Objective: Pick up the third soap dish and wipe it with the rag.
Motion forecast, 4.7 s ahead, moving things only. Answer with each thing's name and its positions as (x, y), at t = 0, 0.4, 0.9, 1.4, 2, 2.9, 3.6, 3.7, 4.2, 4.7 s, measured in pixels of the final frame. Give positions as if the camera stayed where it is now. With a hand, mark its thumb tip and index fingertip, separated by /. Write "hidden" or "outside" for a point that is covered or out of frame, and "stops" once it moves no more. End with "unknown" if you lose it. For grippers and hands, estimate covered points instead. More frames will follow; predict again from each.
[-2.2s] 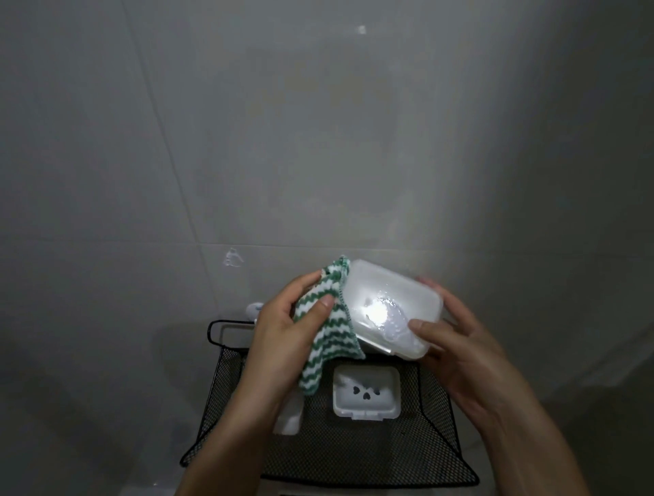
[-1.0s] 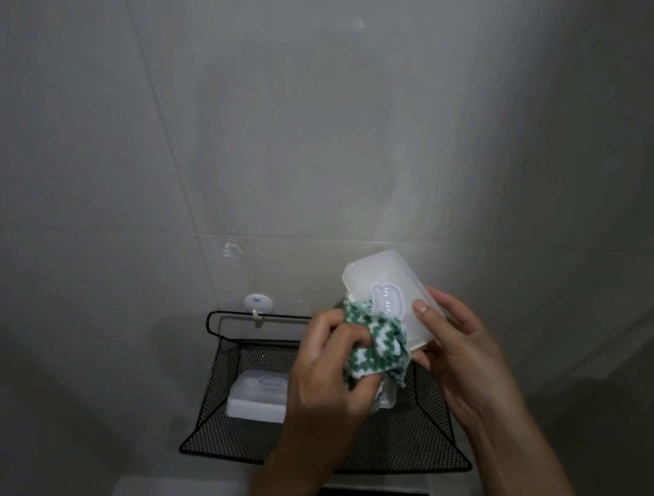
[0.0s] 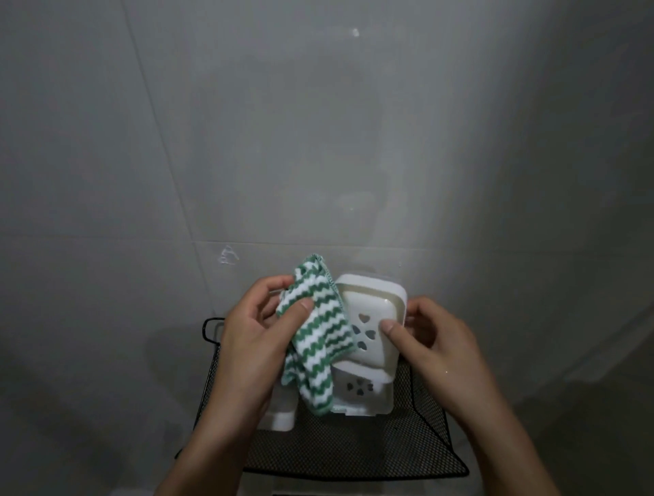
white soap dish with clear hinged lid: (366, 327) (364, 325) (368, 339) (372, 330) (379, 308) (383, 286) (381, 286) (384, 290) (390, 290) (385, 291)
green and white striped rag: (317, 330) (321, 298) (366, 286) (371, 289) (378, 293) (345, 306) (386, 334) (377, 332) (348, 348) (358, 340)
left hand: (311, 301)/(302, 281) (320, 303)/(320, 271) (372, 296)/(378, 275) (357, 295)/(388, 279) (366, 306)/(393, 304) (329, 317)/(344, 313) (382, 342)/(395, 331) (375, 339)/(390, 329) (348, 328)/(361, 303) (346, 301)/(359, 283)
right hand: (382, 323)/(390, 325) (381, 330)/(375, 309) (371, 326)/(367, 293) (385, 325)/(374, 281) (396, 297)/(374, 284) (403, 292)/(402, 270) (389, 306)/(393, 276) (393, 304)/(395, 274) (398, 295)/(407, 271) (394, 298)/(394, 274)

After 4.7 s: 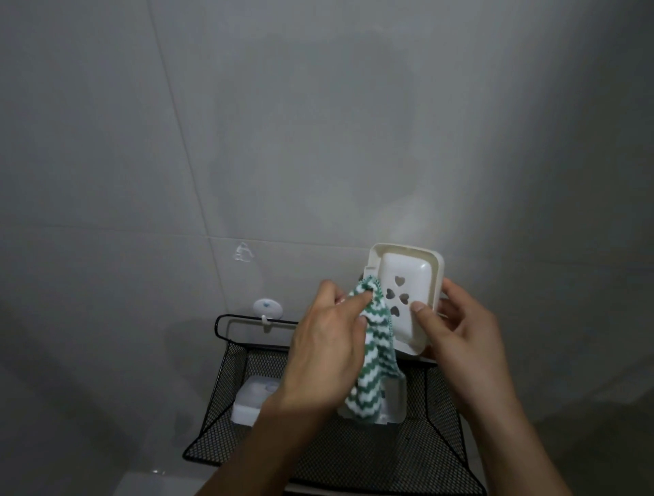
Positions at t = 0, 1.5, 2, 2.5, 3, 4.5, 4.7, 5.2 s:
white soap dish with clear hinged lid: (405, 298) (410, 301) (407, 306) (403, 309) (413, 306) (372, 319) (367, 315) (377, 319)
green and white striped rag: (374, 348) (383, 319) (410, 298) (409, 312) (373, 340) (357, 418) stops
left hand: (363, 306)/(377, 287) (371, 279)/(377, 251) (403, 300)/(431, 280) (407, 327)/(427, 312) (377, 354)/(386, 342) (345, 290)/(341, 274) (316, 259)/(336, 273) (328, 308)/(339, 298)
right hand: (413, 305)/(415, 280) (407, 311)/(412, 279) (421, 318)/(409, 279) (425, 305)/(402, 296) (438, 311)/(439, 282) (411, 359)/(406, 301) (404, 364)/(402, 301) (421, 345)/(410, 311)

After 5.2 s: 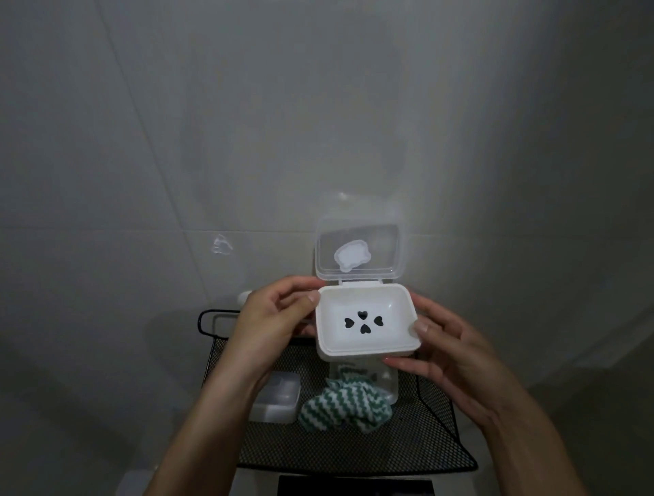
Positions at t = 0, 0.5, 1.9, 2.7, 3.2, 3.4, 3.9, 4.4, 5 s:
white soap dish with clear hinged lid: (364, 304) (385, 296) (362, 298) (374, 291) (383, 295) (376, 282) (386, 311) (366, 310) (404, 323)
green and white striped rag: (347, 405) (365, 401) (336, 296) (399, 341) (375, 335) (402, 344) (379, 352) (392, 343) (368, 368)
left hand: (313, 296)/(324, 286) (365, 398)/(355, 373) (326, 309)/(333, 291) (409, 340)/(398, 338) (354, 322)/(373, 306) (408, 334)/(411, 297) (347, 336)/(375, 322) (385, 322)/(391, 308) (348, 339)/(361, 330)
right hand: (408, 327)/(396, 294) (426, 336)/(418, 295) (387, 328)/(380, 292) (412, 316)/(392, 301) (418, 321)/(402, 305) (412, 320)/(397, 307) (422, 325)/(412, 318) (400, 330)/(385, 326) (439, 333)/(436, 321)

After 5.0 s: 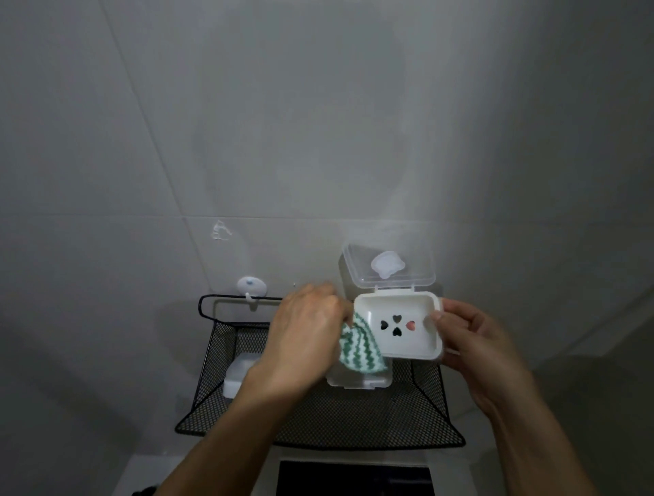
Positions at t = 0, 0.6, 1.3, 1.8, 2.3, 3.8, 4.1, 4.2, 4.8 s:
white soap dish with clear hinged lid: (396, 307) (397, 329) (364, 267) (399, 279) (401, 285) (391, 259) (393, 266) stops
green and white striped rag: (359, 347) (339, 378) (339, 378) (339, 378) (356, 379) (397, 312) (401, 321) (398, 327) (360, 294)
left hand: (342, 322)/(355, 313) (311, 291)/(318, 297) (286, 286)/(299, 293) (321, 316)/(334, 320) (335, 369)/(344, 359) (382, 309)/(412, 292) (400, 336)/(407, 319) (388, 334)/(408, 324) (350, 279)/(356, 288)
right hand: (430, 317)/(427, 306) (428, 294)/(431, 299) (419, 300)/(404, 283) (420, 298)/(401, 283) (428, 304)/(409, 282) (412, 290)/(388, 284) (413, 291)/(394, 286) stops

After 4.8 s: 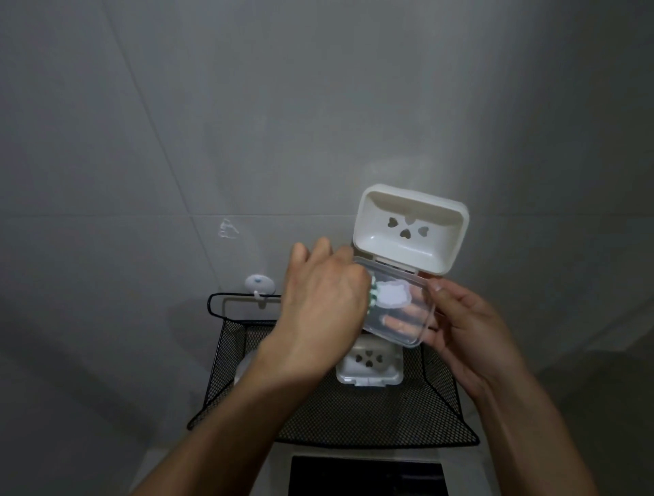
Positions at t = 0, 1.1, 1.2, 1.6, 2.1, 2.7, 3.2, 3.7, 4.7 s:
white soap dish with clear hinged lid: (403, 261) (414, 257) (412, 259) (424, 264) (462, 253) (445, 258) (430, 256) (396, 265) (292, 276)
green and white striped rag: (370, 291) (365, 269) (368, 259) (413, 292) (360, 304) (358, 376) (337, 390) stops
left hand: (359, 276)/(365, 285) (354, 284)/(360, 277) (358, 274)/(365, 267) (414, 294)/(432, 281) (339, 284)/(362, 273) (346, 363)/(366, 344) (391, 334)/(385, 325) (330, 295)/(330, 285) (240, 290)/(224, 249)
right hand: (427, 284)/(404, 280) (433, 282)/(411, 277) (432, 285)/(409, 278) (441, 289)/(419, 281) (478, 285)/(456, 276) (460, 288)/(442, 282) (440, 288)/(424, 277) (410, 311)/(407, 285) (339, 300)/(340, 266)

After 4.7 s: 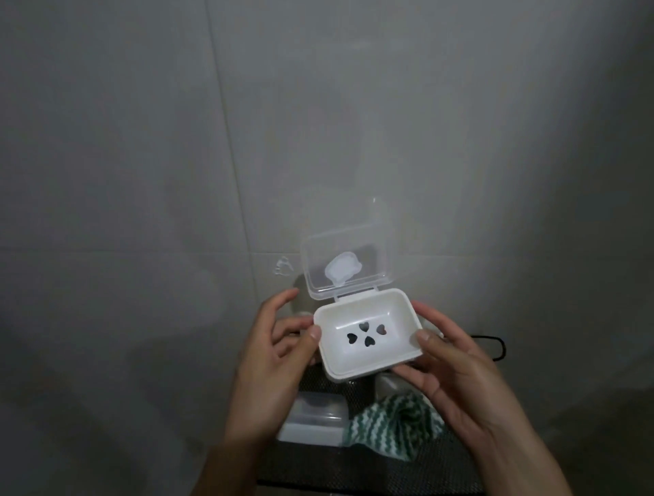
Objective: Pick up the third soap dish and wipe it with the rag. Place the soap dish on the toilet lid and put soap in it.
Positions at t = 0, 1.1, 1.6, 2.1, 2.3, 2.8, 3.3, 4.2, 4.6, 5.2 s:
white soap dish with clear hinged lid: (363, 315) (165, 396) hidden hidden hidden hidden hidden hidden hidden hidden
left hand: (314, 329)/(298, 289) outside/(36, 419) unknown
right hand: (411, 340)/(404, 306) (234, 380)/(199, 320) unknown

